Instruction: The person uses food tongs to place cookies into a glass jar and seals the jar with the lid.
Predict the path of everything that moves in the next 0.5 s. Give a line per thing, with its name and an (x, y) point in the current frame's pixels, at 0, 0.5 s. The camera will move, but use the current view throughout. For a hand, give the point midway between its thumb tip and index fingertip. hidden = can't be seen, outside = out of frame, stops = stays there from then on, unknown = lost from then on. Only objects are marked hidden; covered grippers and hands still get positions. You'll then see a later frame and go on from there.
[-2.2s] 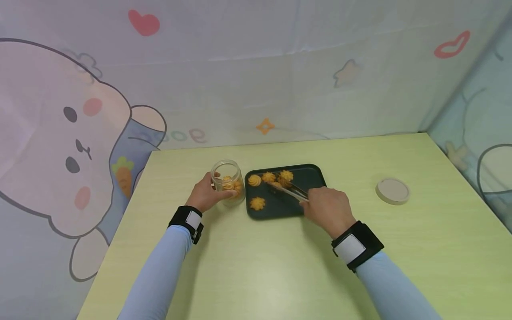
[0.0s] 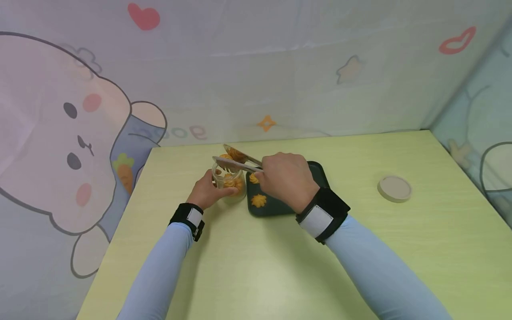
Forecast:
metal food tongs: (248, 164) (262, 163)
right hand: (271, 178) (283, 178)

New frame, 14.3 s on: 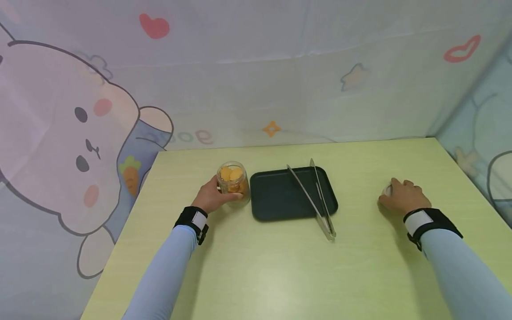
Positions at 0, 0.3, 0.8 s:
round beige jar lid: (398, 192) (395, 191) (352, 171)
right hand: (385, 187) (384, 184) (345, 165)

